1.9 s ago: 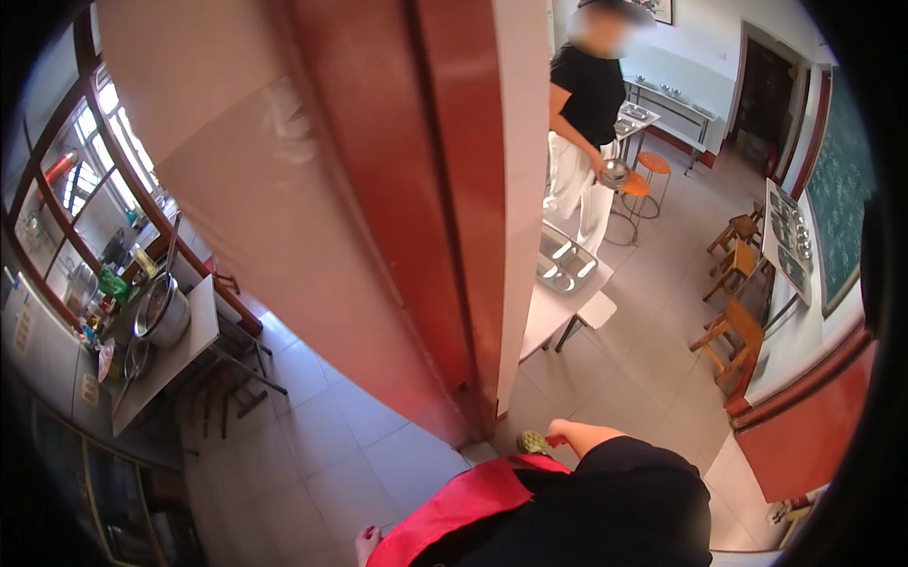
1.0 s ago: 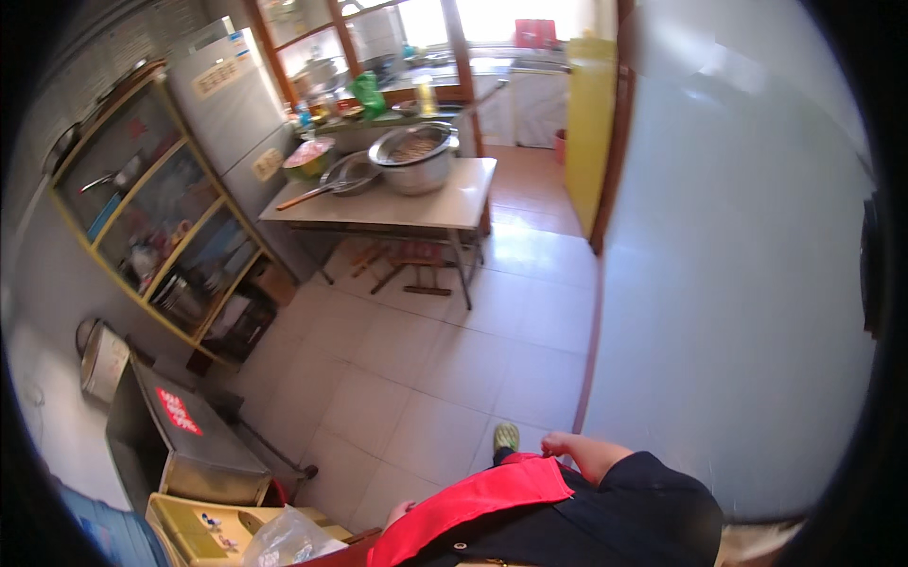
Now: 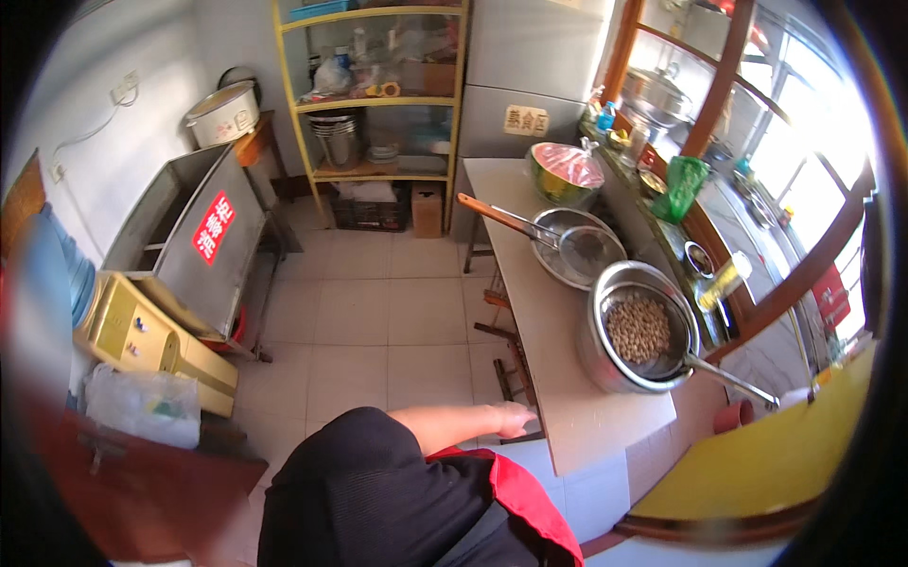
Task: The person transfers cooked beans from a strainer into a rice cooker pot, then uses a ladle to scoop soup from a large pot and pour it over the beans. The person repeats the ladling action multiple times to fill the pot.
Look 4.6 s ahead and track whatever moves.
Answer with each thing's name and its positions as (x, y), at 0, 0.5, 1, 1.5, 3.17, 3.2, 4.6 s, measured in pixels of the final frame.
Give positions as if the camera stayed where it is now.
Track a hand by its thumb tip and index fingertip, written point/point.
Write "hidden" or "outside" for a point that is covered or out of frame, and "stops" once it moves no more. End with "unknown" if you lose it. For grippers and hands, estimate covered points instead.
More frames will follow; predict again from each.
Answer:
left hand: (519, 435)/(530, 420) (416, 472)/(412, 479) (447, 485)/(437, 491) (443, 482)/(435, 488) (450, 470)/(442, 475) (448, 474)/(440, 477) (445, 479)/(438, 483)
right hand: (555, 520)/(549, 524) (682, 378)/(666, 374) (675, 367)/(660, 360) (673, 379)/(661, 367) stops

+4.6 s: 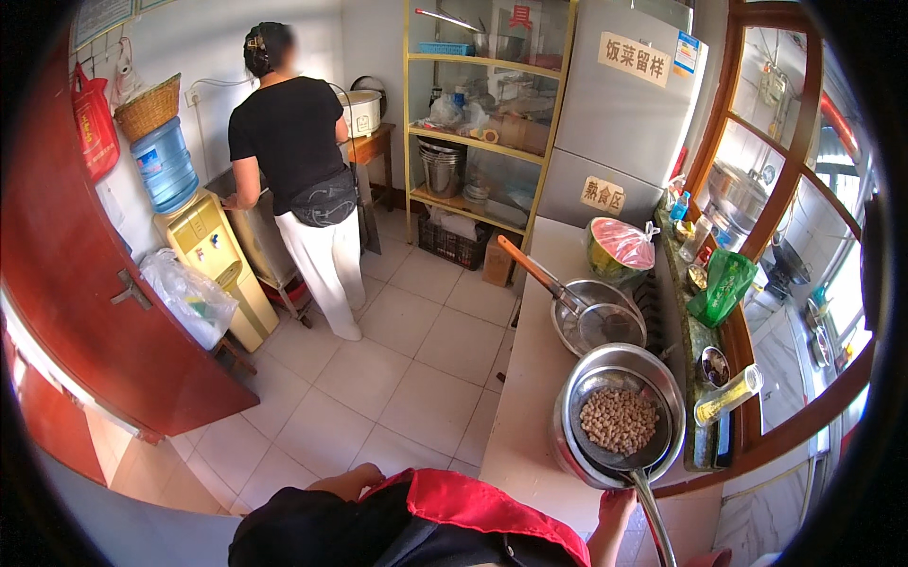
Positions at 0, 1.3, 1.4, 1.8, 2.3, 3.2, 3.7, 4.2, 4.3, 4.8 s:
metal rice cooker pot: (587, 428) (587, 428) (587, 428) (587, 428) (587, 428) (598, 435) (514, 435) (388, 427) (388, 428) (405, 435)
stainless steel basin: (623, 415) (623, 415) (623, 415) (623, 415) (623, 415) (618, 418) (520, 426) (386, 419) (384, 421) (404, 431)
large mesh strainer with steel handle: (620, 420) (620, 420) (620, 420) (620, 420) (620, 420) (616, 423) (520, 431) (388, 425) (388, 427) (406, 437)
pile of cooked beans: (619, 420) (619, 420) (619, 420) (619, 420) (619, 420) (616, 421) (522, 428) (388, 419) (388, 422) (406, 432)
left hand: (383, 481)/(376, 482) (378, 487)/(372, 484) (386, 484)/(376, 480) (390, 474)/(374, 479) (379, 476)/(367, 479) (544, 404)/(549, 398) (426, 431)/(438, 412) (311, 420)/(322, 409) (309, 420)/(320, 408) (322, 429)/(331, 417)
right hand: (636, 480)/(629, 475) (634, 482)/(628, 476) (635, 482)/(631, 475) (636, 486)/(629, 480) (634, 486)/(626, 481) (650, 463)/(645, 458) (593, 479)/(586, 475) (501, 478)/(491, 476) (484, 477)/(482, 481) (495, 495)/(491, 490)

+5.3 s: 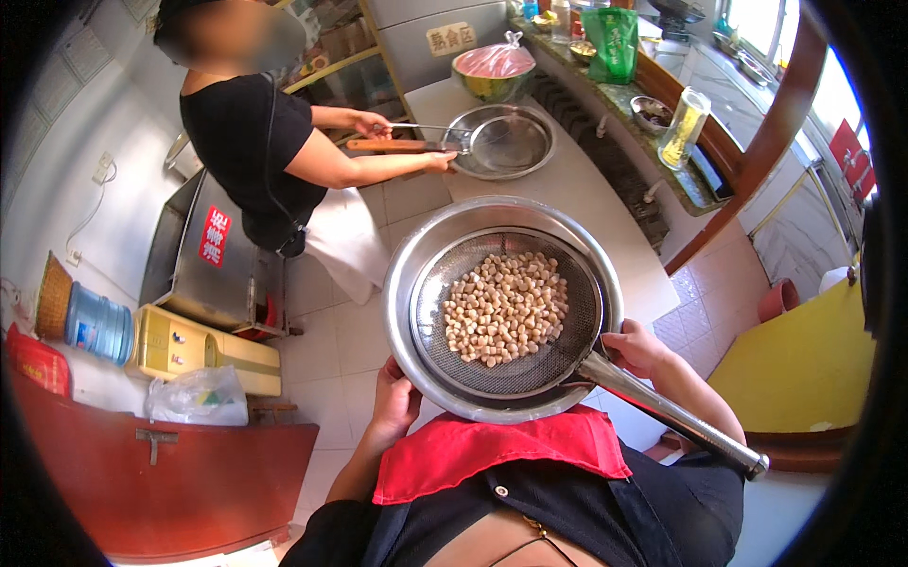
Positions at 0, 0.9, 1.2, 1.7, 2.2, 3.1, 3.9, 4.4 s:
metal rice cooker pot: (501, 315) (433, 284) (405, 296) (400, 300) (492, 245) (832, 286) (841, 161) hidden
stainless steel basin: (504, 308) (612, 234) (603, 227) (585, 221) (639, 215) stops
large mesh strainer with steel handle: (506, 312) (611, 240) (602, 235) (585, 225) (631, 220) stops
pile of cooked beans: (505, 308) (610, 240) (600, 237) (584, 228) (584, 225) stops
left hand: (422, 369)/(420, 348) (379, 334)/(374, 324) (354, 341)/(349, 331) (334, 384)/(330, 365) (385, 369)/(382, 332) (816, 260)/(813, 259) (745, 188)/(743, 188) (731, 195)/(727, 198)
right hand: (601, 337)/(598, 341) (671, 303)/(665, 310) (647, 288)/(642, 293) (619, 269)/(618, 275) (661, 266)/(670, 255) (834, 337)/(848, 333) unknown

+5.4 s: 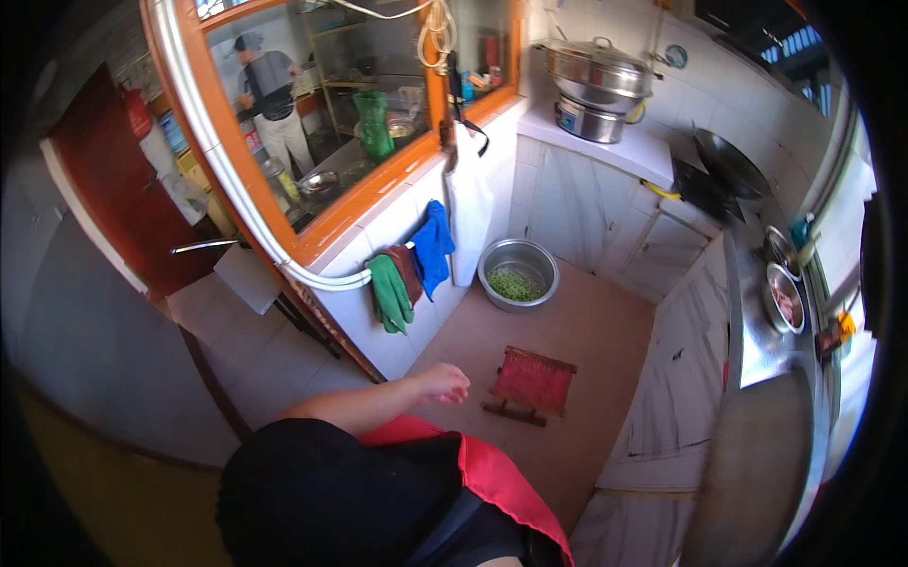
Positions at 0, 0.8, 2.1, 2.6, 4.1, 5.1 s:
metal rice cooker pot: hidden (321, 400) (159, 273) (181, 231) (204, 177) (203, 155)
large mesh strainer with steel handle: (318, 184) (318, 184) (318, 184) (313, 235) (240, 171) (224, 158)
pile of cooked beans: (288, 226) (288, 226) (288, 226) (286, 228) (224, 163) (214, 149)
left hand: (468, 382)/(467, 385) (264, 399)/(271, 408) (134, 280)/(132, 279) (163, 235)/(164, 232) (194, 179)/(196, 177) (187, 165)/(188, 164)

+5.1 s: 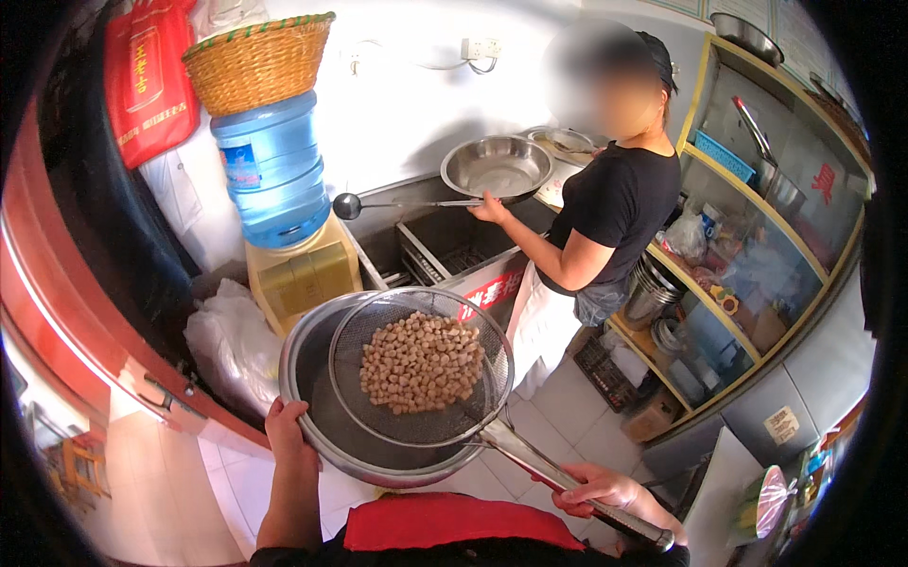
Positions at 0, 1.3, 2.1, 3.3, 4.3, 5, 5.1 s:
metal rice cooker pot: (383, 390) (443, 367) (434, 375) (431, 380) (433, 376) (443, 374) (445, 375)
large mesh strainer with steel handle: (421, 366) (440, 378) (436, 388) (438, 389) (441, 386) stops
pile of cooked beans: (421, 363) (442, 373) (438, 386) (440, 387) stops
left hand: (302, 405)/(299, 392) (365, 376)/(373, 354) (369, 386)/(369, 366) (371, 390)/(372, 371) (374, 387)/(374, 368) (382, 376)/(384, 359) (384, 374)/(387, 357)
right hand: (563, 500)/(541, 486) (529, 506)/(518, 498) (528, 508)/(518, 501) (527, 513)/(518, 506) (530, 508)/(520, 498) (513, 518)/(505, 502) (507, 522)/(500, 506)

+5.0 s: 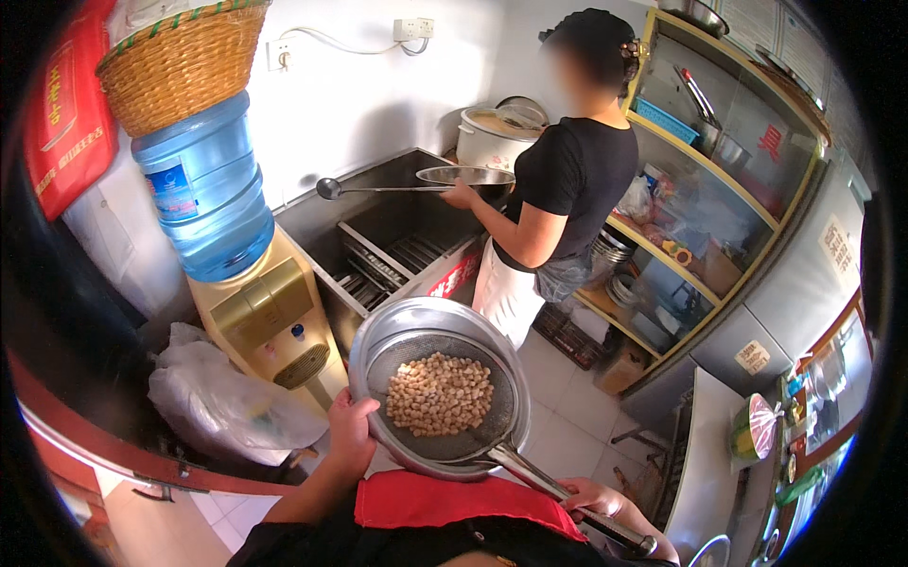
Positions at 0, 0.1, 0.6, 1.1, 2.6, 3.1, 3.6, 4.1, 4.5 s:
metal rice cooker pot: (440, 386) (442, 386) (478, 423) (507, 468) (496, 456) (509, 452) (509, 452) (513, 449) (485, 457)
large mesh strainer with steel handle: (440, 395) (441, 396) (474, 428) (496, 467) (481, 457) (527, 457) (589, 500) outside outside
pile of cooked beans: (440, 394) (441, 394) (472, 424) (491, 463) (482, 458) (488, 444) (484, 449) (489, 450) (466, 468)
left hand: (375, 404)/(371, 385) (377, 402)/(374, 382) (414, 418)/(416, 402) (435, 456)/(438, 438) (446, 413)/(448, 408) (456, 418)/(457, 413) (453, 434)/(452, 432) (455, 443)/(455, 446) (414, 449)/(412, 449)
right hand: (558, 505)/(540, 493) (554, 511)/(537, 499) (535, 561)/(525, 546) outside (412, 557)/(421, 552) outside/(479, 556) outside outside outside

